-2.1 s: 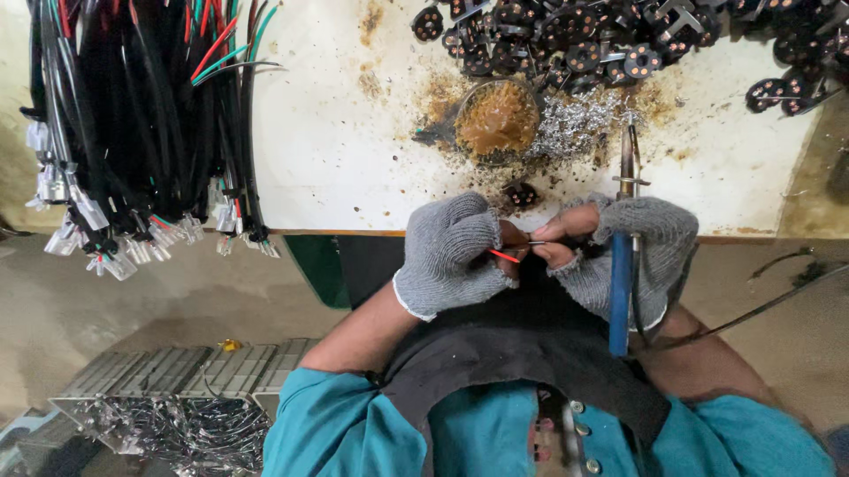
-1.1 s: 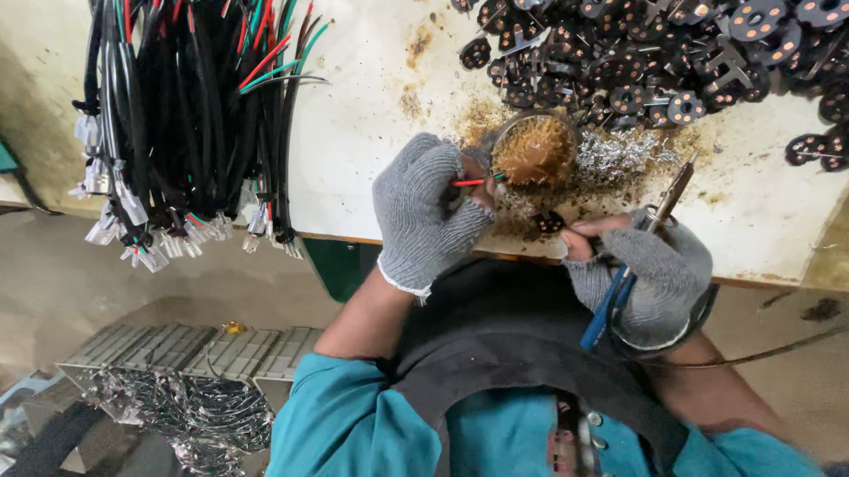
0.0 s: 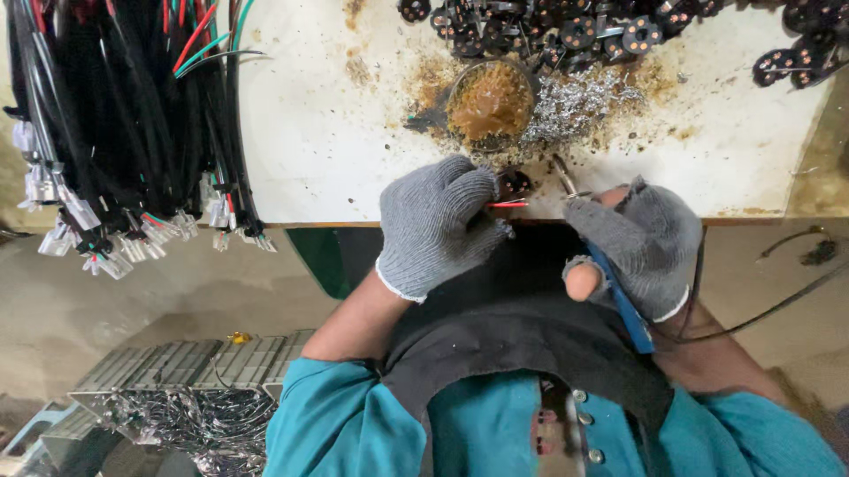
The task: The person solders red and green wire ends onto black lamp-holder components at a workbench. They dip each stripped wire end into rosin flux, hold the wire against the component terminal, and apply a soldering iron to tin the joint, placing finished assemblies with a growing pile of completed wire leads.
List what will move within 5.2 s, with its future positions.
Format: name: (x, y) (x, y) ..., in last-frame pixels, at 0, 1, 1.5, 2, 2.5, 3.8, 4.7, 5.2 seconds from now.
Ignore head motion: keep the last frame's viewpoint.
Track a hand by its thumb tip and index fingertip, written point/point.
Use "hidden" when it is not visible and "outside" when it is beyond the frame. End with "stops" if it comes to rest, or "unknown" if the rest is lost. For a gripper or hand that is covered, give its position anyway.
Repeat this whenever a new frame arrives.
blue-handled soldering iron: (604, 258) (585, 276) (591, 274) (600, 271) (605, 277) (623, 241) (597, 197) (619, 234)
black cable with red and green wires: (499, 204) (506, 206) (507, 204) (508, 204) (509, 207) (503, 200) (509, 200) (509, 226)
left hand: (501, 224)/(487, 196) (513, 224)/(495, 195) (513, 223)/(498, 195) (513, 218)/(498, 193) (515, 224)/(498, 197) (510, 213)/(493, 196) (511, 216)/(493, 199) (506, 236)/(498, 229)
right hand: (557, 276)/(577, 211) (558, 278)/(552, 252) (559, 270)/(557, 250) (562, 268)/(572, 248) (560, 269)/(563, 253) (576, 239)/(590, 226) (518, 200)/(533, 192) (533, 227)/(541, 221)

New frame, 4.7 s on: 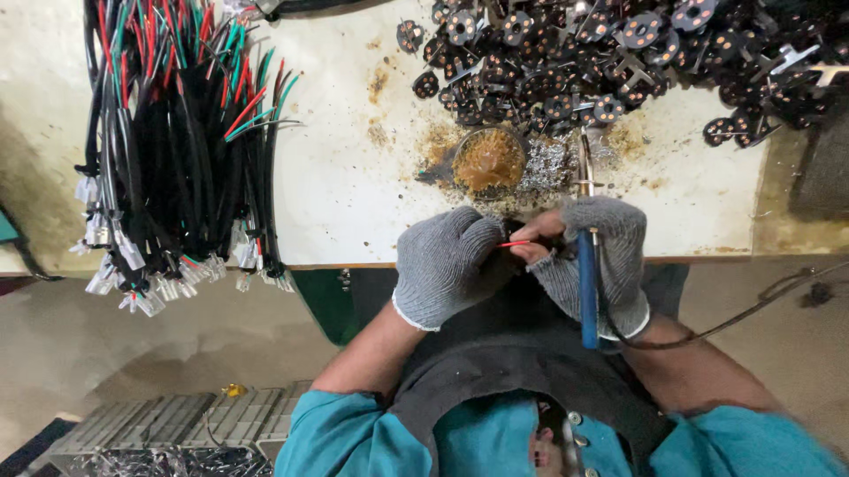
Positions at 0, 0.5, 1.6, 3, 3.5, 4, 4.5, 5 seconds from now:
blue-handled soldering iron: (586, 241) (609, 274) (611, 262) (590, 274) (601, 274) (583, 262) (572, 264) (586, 288)
black cable with red and green wires: (508, 244) (509, 267) (422, 182) (462, 280) (499, 294) (489, 239) (497, 239) (500, 236)
round black lamp-holder component: (512, 229) (517, 233) (417, 120) (504, 232) (542, 270) (511, 236) stops
left hand: (510, 259)/(494, 244) (507, 276)/(499, 270) (445, 182)/(426, 190) (482, 307)/(463, 291) (511, 329)/(494, 315) (502, 272)/(481, 251) (503, 267)/(489, 247) (504, 254)/(493, 245)
right hand: (516, 244)/(529, 237) (531, 269)/(538, 263) (545, 251)/(570, 253) (525, 265)/(530, 237) (544, 272)/(560, 269) (550, 254)/(547, 244) (551, 252)/(534, 243) (539, 296)/(546, 252)

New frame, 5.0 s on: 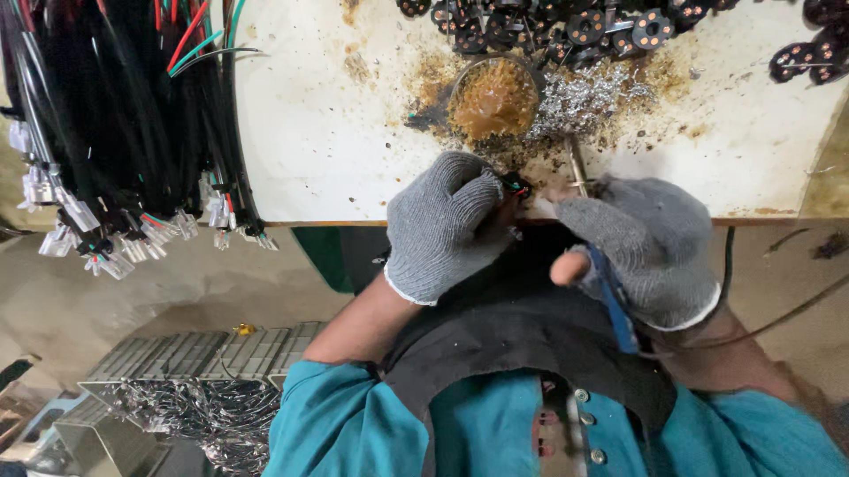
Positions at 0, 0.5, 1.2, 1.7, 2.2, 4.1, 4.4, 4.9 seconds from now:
blue-handled soldering iron: (598, 249) (590, 280) (596, 283) (598, 288) (586, 276) (660, 185) (768, 109) (590, 196)
round black lamp-holder component: (789, 62) (789, 62) (789, 62) (789, 62) (789, 62) (621, 170) (769, 53) (517, 204)
right hand: (545, 257)/(556, 208) (563, 271)/(554, 251) (561, 267)/(554, 250) (564, 276)/(553, 254) (560, 274)/(551, 254) (600, 157)/(622, 132) (749, 75)/(811, 28) (540, 194)/(577, 149)

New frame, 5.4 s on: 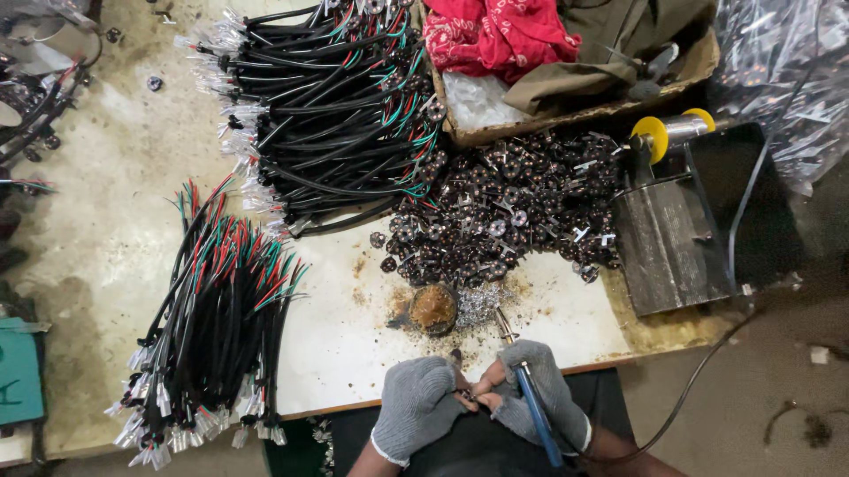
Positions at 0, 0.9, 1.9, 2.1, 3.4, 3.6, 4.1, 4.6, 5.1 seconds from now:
blue-handled soldering iron: (525, 384) (526, 364) (521, 370) (521, 372) (562, 393) (570, 389) (571, 426) (555, 388) (568, 393)
black cable with red and green wires: hidden hidden (307, 325) (304, 325) (483, 402) (489, 400) (475, 404) (472, 399) (476, 430)
round black lamp-holder component: (471, 391) (478, 360) (470, 359) (473, 361) (464, 359) stops
left hand: (472, 403)/(458, 388) (464, 395)/(462, 382) (312, 337)/(295, 335) (312, 339)/(295, 340) (481, 412)/(475, 395) (477, 410)/(473, 395) (482, 417)/(467, 387) (478, 411)/(465, 400) (476, 418)/(458, 409)
right hand: (488, 398)/(508, 361) (483, 364)/(495, 352) (480, 374)/(500, 348) (480, 372)/(499, 353) (502, 405)/(503, 393) (504, 410)/(512, 395) (504, 417)/(505, 406) (496, 397)/(505, 395) (509, 397)/(519, 391)

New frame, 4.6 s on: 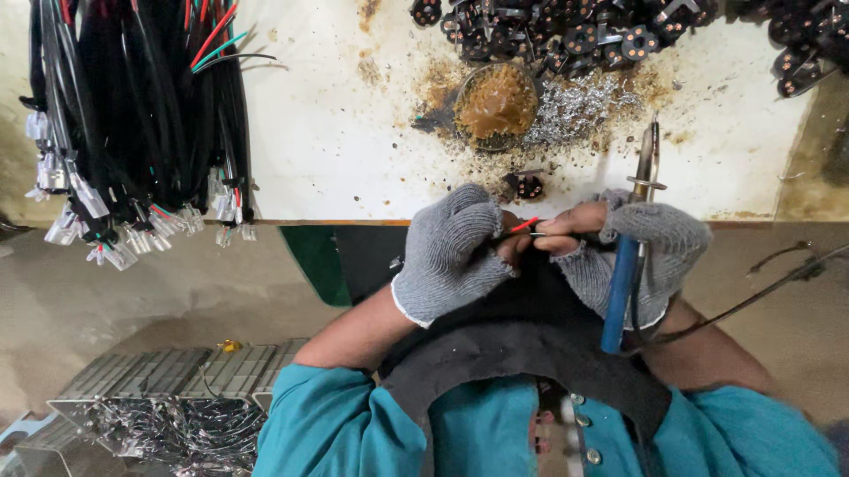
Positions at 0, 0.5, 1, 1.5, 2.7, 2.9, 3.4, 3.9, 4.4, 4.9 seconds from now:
blue-handled soldering iron: (633, 236) (640, 238) (628, 210) (595, 215) (593, 288) (592, 286) (587, 286) (599, 287) stops
black cable with red and green wires: (513, 231) (509, 263) (438, 150) (439, 154) (515, 211) stops
left hand: (520, 248)/(506, 233) (515, 254)/(495, 244) (457, 166)/(438, 162) (456, 165)/(440, 162) (508, 227)/(495, 209) (509, 230)/(496, 212) (512, 229)/(497, 210) (514, 221)/(502, 206) stops
right hand: (545, 232)/(558, 231) (556, 229)/(571, 224) (553, 194)/(573, 202) (532, 209)/(552, 211) (558, 272)/(556, 255) (565, 276)/(555, 255) (552, 275)/(561, 278) (562, 273)/(556, 251) (568, 275)/(563, 258) (565, 276)/(561, 257)

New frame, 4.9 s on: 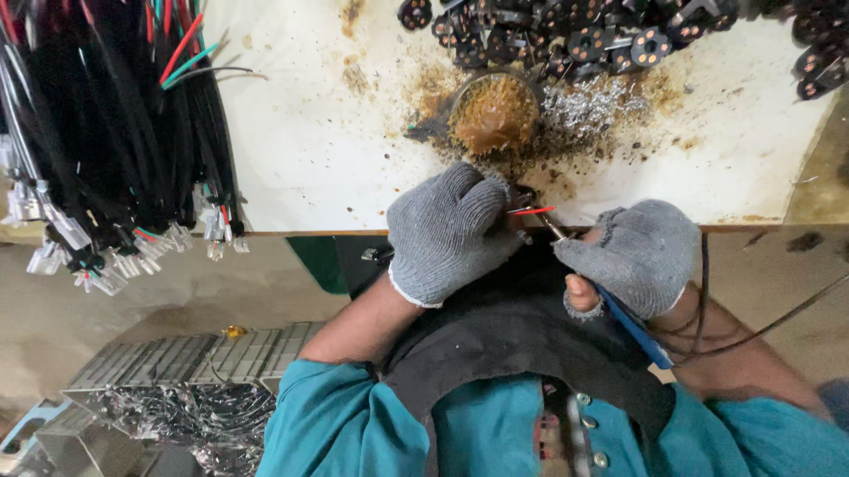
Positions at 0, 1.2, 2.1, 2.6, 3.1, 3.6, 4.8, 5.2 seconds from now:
blue-handled soldering iron: (604, 285) (605, 284) (614, 230) (618, 232) (620, 212) (650, 203) (634, 245) (637, 242)
black cable with red and green wires: (519, 212) (519, 209) (519, 206) (519, 207) (521, 201) (511, 229) (524, 242) (521, 243)
round black lamp-holder component: (521, 196) (521, 196) (521, 196) (521, 196) (521, 196) (516, 198) (509, 183) (507, 181)
left hand: (513, 222)/(498, 207) (516, 218)/(502, 204) (516, 216)/(499, 199) (516, 214)/(497, 203) (521, 209)/(502, 197) (516, 248)/(515, 207) (514, 259)/(515, 246) (532, 257)/(506, 246)
right hand: (566, 271)/(562, 253) (570, 265)/(566, 254) (560, 212)/(574, 207) (554, 213)/(557, 200) (546, 204)/(572, 187) (548, 197)/(581, 194) (546, 232)/(560, 233) (551, 238)/(577, 226)

